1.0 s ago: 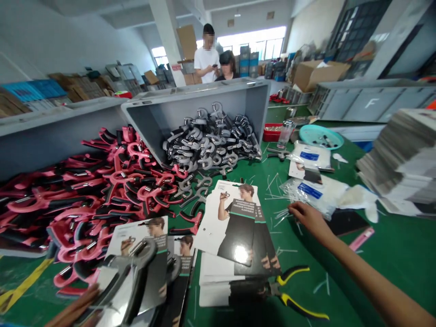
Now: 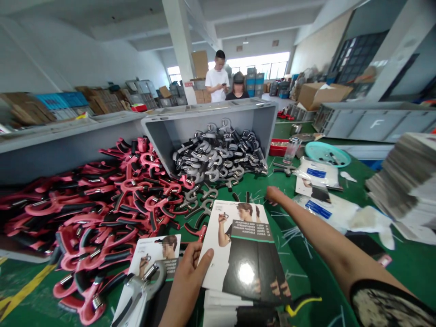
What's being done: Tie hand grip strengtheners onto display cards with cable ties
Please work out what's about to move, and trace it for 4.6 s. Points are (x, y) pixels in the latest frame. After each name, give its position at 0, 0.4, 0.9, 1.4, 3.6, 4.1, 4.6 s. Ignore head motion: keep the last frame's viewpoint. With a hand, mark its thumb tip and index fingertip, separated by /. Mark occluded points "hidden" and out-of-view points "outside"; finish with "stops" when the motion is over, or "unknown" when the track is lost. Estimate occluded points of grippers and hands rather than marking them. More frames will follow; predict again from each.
printed display card: (233, 249) (226, 255) (219, 254) (206, 269) hidden (195, 258) (198, 254)
white cable tie: hidden (259, 194) (267, 189) (264, 183) (206, 238) (206, 232) (206, 232)
left hand: (213, 249)/(209, 249) (210, 252)/(207, 249) (205, 251)/(203, 248) (200, 262)/(201, 250) unknown
right hand: (261, 198)/(263, 196) (261, 200)/(263, 198) (268, 197)/(268, 198) (256, 196)/(257, 197) (213, 236)/(208, 238) (216, 237)/(209, 240) (212, 240)/(206, 241)

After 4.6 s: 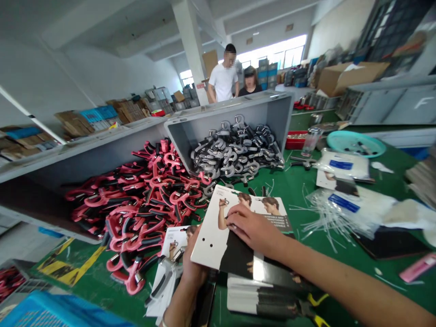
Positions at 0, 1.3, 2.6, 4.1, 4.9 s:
printed display card: (223, 231) (249, 230) (242, 248) (248, 248) (242, 240)
white cable tie: hidden (271, 187) (224, 199) (230, 229) (229, 225)
left hand: (203, 226)/(212, 218) (228, 227)/(228, 224) (215, 224)/(217, 224) (219, 259)/(226, 254) (223, 233)/(228, 226)
right hand: (232, 226)/(227, 227) (270, 185)/(272, 183) (224, 207)/(227, 209) (223, 222)/(224, 225) (227, 216)/(223, 218)

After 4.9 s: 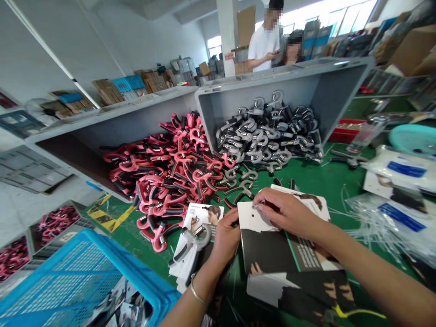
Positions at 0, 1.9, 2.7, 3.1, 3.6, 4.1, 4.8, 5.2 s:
printed display card: (279, 238) (285, 247) stops
grey hand grip strengthener: hidden (326, 187) (289, 239) (290, 238) (288, 238) (289, 241) (287, 243) (283, 240)
white cable tie: (264, 218) (312, 286) (312, 286) (312, 286) (312, 286) (312, 286) (312, 286) (279, 274)
left hand: (250, 222)/(257, 217) (268, 211)/(265, 175) (287, 213)/(289, 214) (287, 219)/(288, 220) (285, 220)/(289, 221) (289, 214)/(287, 218) (287, 289)/(266, 250) (257, 255)/(264, 254)
right hand: (260, 207)/(254, 208) (359, 204)/(337, 203) (288, 237)/(289, 241) (293, 220)/(291, 227) (287, 230)/(286, 236) (290, 223)/(286, 225) (317, 247)/(304, 244) (292, 281)/(283, 279)

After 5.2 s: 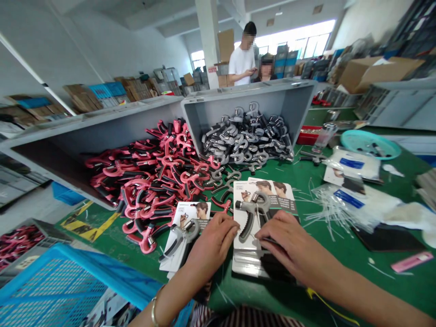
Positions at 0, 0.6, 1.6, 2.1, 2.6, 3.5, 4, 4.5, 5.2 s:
grey hand grip strengthener: (256, 214) (249, 206) (249, 207) (250, 206) (253, 204) (262, 213) (262, 207) (258, 208) (254, 208)
yellow-handled cutting pliers: (320, 300) (320, 300) (320, 300) (320, 300) (320, 300) (320, 300) (381, 248) (288, 208) (283, 214)
white cable tie: (253, 240) (249, 221) (248, 228) (248, 230) (248, 231) (249, 236) hidden hidden hidden
left hand: (237, 230)/(243, 230) (244, 222)/(246, 222) (245, 229)/(248, 228) (247, 228)/(250, 234) (243, 230)/(246, 235) (244, 225)/(234, 211) (246, 215)/(239, 204) stops
right hand: (262, 242)/(257, 243) (255, 224)/(252, 224) (252, 231)/(255, 236) (249, 231)/(251, 230) (256, 233)/(255, 236) (332, 317)/(317, 260) (369, 261)/(351, 235) (307, 207)/(282, 191) (294, 220)/(286, 214)

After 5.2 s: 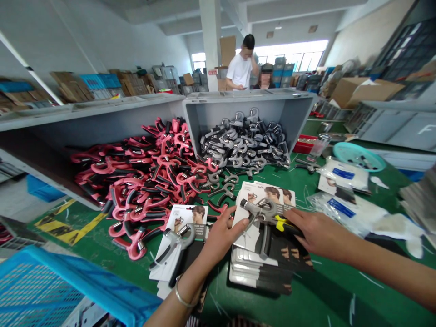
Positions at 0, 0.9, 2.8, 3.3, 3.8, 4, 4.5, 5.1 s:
printed display card: (259, 221) (256, 218) (199, 209) stops
grey hand grip strengthener: (260, 217) (256, 214) (192, 222) stops
yellow-handled cutting pliers: (285, 223) (270, 232) (310, 278) stops
printed display card: (287, 241) (287, 241) (287, 241) (274, 224) (267, 215) (272, 217) (278, 203) (278, 203)
white cable tie: hidden hidden hidden hidden (324, 201) (329, 215) (306, 241) (273, 219)
right hand: (294, 229)/(286, 222) (286, 227)/(260, 210) (312, 251)/(304, 239) (308, 213)/(307, 215) (323, 189)/(314, 193) (322, 196)/(312, 201) (294, 225)/(287, 228) (281, 212)/(270, 215)

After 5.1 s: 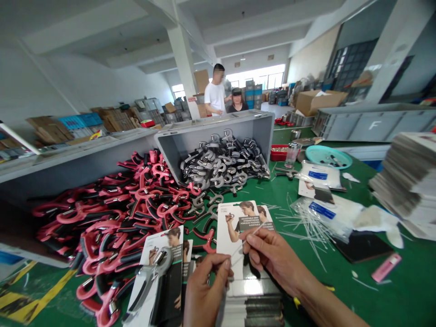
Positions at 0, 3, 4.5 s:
printed display card: (238, 232) (210, 250) (217, 251)
white cable tie: (245, 243) (216, 230) (216, 232)
left hand: (230, 263)/(231, 264) (214, 262)/(213, 250) (209, 282)/(216, 272)
right hand: (248, 236)/(242, 240) (217, 231)/(218, 233) (217, 233)/(218, 234)

